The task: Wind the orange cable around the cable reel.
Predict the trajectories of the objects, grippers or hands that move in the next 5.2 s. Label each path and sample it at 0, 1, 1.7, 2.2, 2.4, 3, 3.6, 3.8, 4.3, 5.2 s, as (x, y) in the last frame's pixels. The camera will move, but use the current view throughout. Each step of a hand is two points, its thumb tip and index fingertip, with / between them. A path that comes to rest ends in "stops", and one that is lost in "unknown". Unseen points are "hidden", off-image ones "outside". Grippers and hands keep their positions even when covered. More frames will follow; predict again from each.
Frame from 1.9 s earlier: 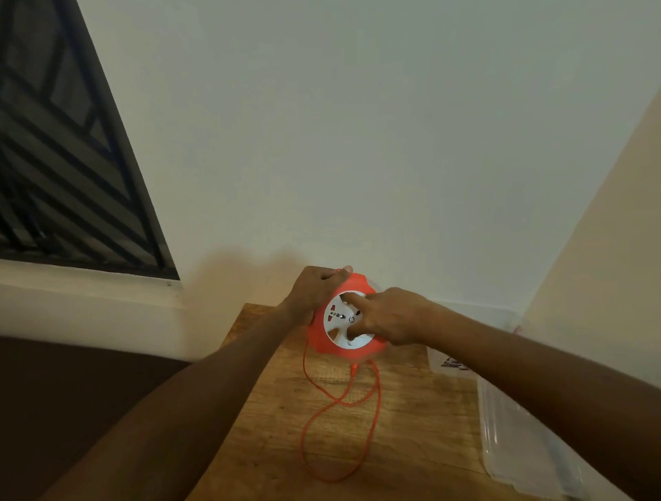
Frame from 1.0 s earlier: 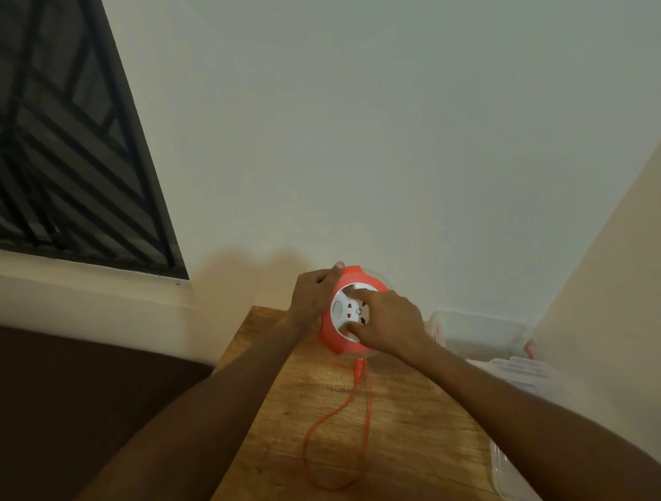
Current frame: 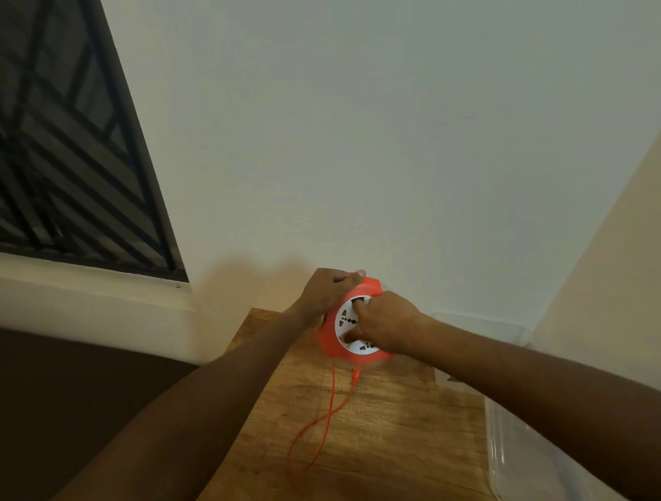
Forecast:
orange and white cable reel: (357, 323) (353, 318) (349, 326) (356, 296) (353, 308) (356, 321) (355, 333) (352, 333) (348, 312) (366, 302)
left hand: (360, 271)/(360, 292) (338, 271)/(347, 287) (348, 271)/(351, 295) (327, 252)/(337, 265) (337, 258)/(345, 271) (347, 268)/(350, 292) (357, 277)/(358, 300) (356, 277)/(353, 299) (349, 255)/(354, 271) (344, 253)/(353, 264)
right hand: (367, 339)/(353, 321) (366, 340)/(350, 320) (362, 342)/(338, 324) (343, 303)/(356, 273) (371, 327)/(353, 299) (386, 332)/(351, 330) (385, 342)/(361, 345) (379, 345)/(344, 343) (360, 336)/(332, 312) (363, 299)/(375, 284)

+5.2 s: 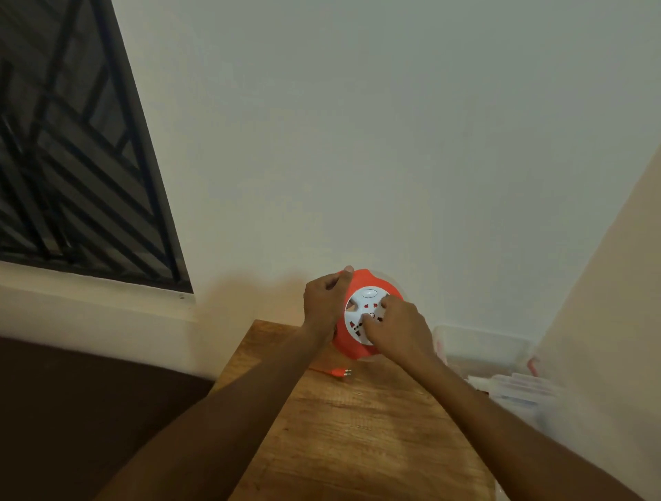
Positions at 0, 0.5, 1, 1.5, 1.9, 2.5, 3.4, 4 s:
orange and white cable reel: (369, 315) (363, 328) (361, 335) (359, 328) (369, 330) (364, 339) (359, 350) (359, 333)
left hand: (347, 267)/(356, 278) (354, 273)/(360, 291) (359, 279)/(363, 301) (353, 272)/(359, 287) (348, 282)/(359, 294) (360, 285)/(365, 304) (367, 293)/(368, 304) (357, 277)/(361, 292)
right hand: (366, 313)/(378, 298) (389, 349)/(357, 335) (388, 346)/(354, 343) (370, 351)/(336, 324) (360, 324)/(375, 305) (390, 361)/(353, 359) (379, 375)/(343, 359) (369, 365)/(328, 333)

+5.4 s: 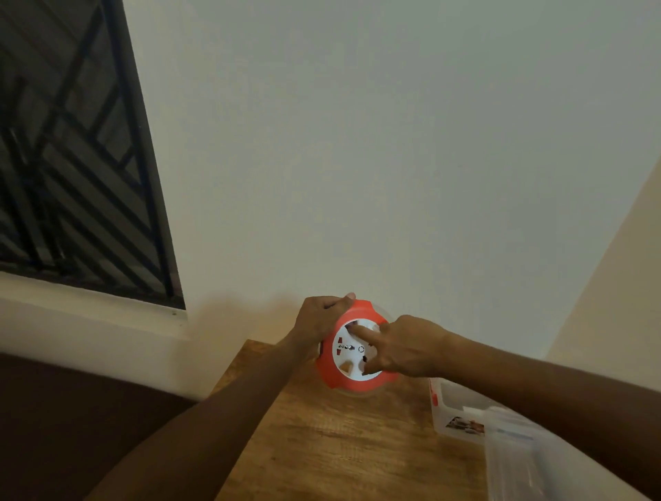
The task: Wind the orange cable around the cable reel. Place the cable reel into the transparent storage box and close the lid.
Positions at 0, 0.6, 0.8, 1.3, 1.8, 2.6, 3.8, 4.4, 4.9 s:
orange and white cable reel: (357, 348) (355, 343) (360, 339) (358, 329) (367, 348) (371, 437) (278, 400) stops
left hand: (349, 290)/(356, 309) (346, 288)/(353, 304) (347, 284)/(355, 301) (344, 295)/(350, 304) (347, 308)/(354, 312) (367, 390)/(359, 392) (260, 401)/(257, 403) (338, 394)/(334, 382) (452, 377)/(424, 372)
right hand: (394, 377)/(363, 356) (370, 364)/(351, 340) (379, 361)/(344, 343) (371, 351)/(339, 338) (349, 365)/(362, 327) (365, 368)/(357, 346) (303, 413)/(312, 408) (377, 484)/(381, 464) (510, 467)/(554, 459)

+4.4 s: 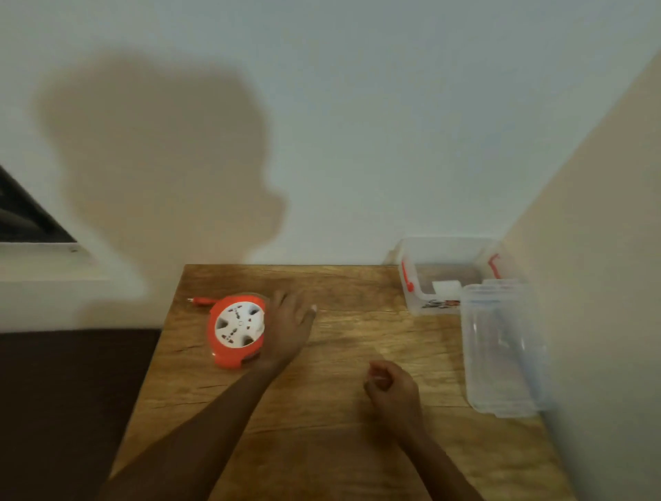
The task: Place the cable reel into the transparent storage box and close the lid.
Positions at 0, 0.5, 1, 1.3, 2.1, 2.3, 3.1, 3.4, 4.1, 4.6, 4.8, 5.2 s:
transparent storage box with red latches: (450, 275) (450, 275) (438, 278) (388, 291) (346, 329) (349, 326) (355, 325) (356, 325) (353, 324) stops
transparent plastic lid: (505, 347) (505, 347) (504, 341) (449, 367) (343, 458) (348, 450) (349, 423) stops
left hand: (312, 310)/(303, 296) (430, 266)/(398, 262) (404, 293)/(395, 286) (340, 306)/(329, 294) (289, 348)/(289, 335) (294, 342)/(288, 327) (298, 334)/(291, 328) (299, 332)/(295, 325) (295, 334)/(291, 327) (282, 320)/(285, 330) (252, 325)/(253, 328) (207, 347)/(205, 338)
right hand: (367, 383)/(368, 365) (494, 344)/(529, 324) (464, 339)/(471, 334) (438, 400)/(430, 399) outside outside (346, 487)/(341, 473) (341, 484)/(339, 470) (346, 482)/(342, 467) (335, 488)/(335, 462) (308, 471)/(305, 444) (238, 359)/(252, 332)

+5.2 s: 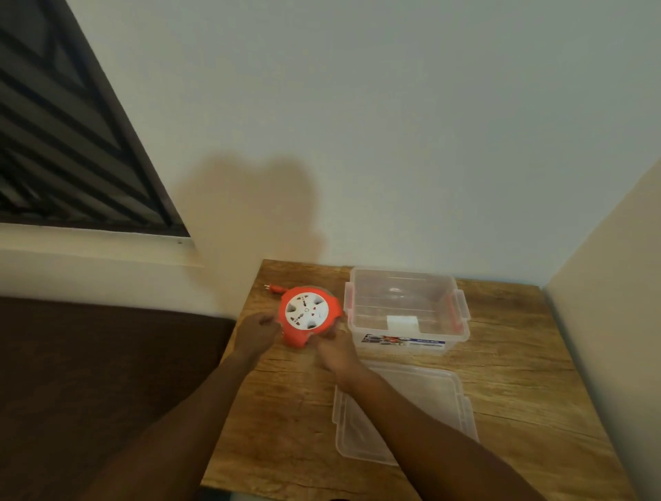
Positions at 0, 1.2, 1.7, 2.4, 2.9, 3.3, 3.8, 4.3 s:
orange and white cable reel: (309, 313) (338, 269) (427, 287) (413, 302) (417, 307) (419, 308) (427, 327) (427, 327)
left hand: (279, 323)/(277, 317) (319, 260)/(319, 267) (409, 285)/(407, 278) (381, 316)/(381, 304) (394, 319)/(378, 303) (396, 320)/(382, 300) (349, 305)/(345, 301) (336, 313)/(342, 321)
right hand: (306, 333)/(318, 314) (363, 268)/(375, 259) (435, 297)/(453, 273) (421, 310)/(437, 276) (421, 322)/(436, 289) (421, 312)/(433, 296) (452, 317)/(457, 316) (474, 329)/(466, 333)

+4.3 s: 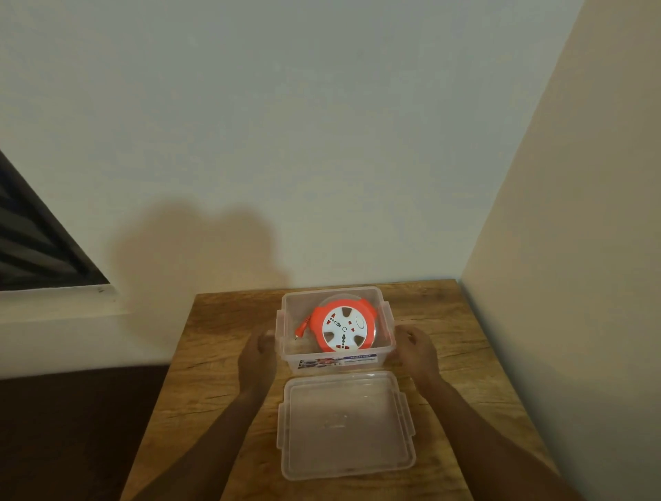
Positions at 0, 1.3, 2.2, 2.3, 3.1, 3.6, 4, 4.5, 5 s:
transparent storage box with red latches: (335, 331) (334, 346) stops
transparent plastic lid: (345, 425) (332, 285) (336, 332) stops
left hand: (270, 337)/(277, 344) (269, 284)/(268, 276) (281, 342)/(279, 329) (279, 342)/(279, 333) (276, 353)/(279, 341) (302, 335)/(285, 316) (310, 341)/(280, 319) (280, 340)/(290, 342) (286, 336)/(281, 324)
right hand: (397, 328)/(391, 333) (400, 292)/(397, 281) (391, 340)/(390, 325) (392, 340)/(390, 324) (388, 330)/(385, 327) (358, 305)/(366, 286) (338, 316)/(349, 291) (380, 323)/(378, 331) (382, 322)/(384, 320)

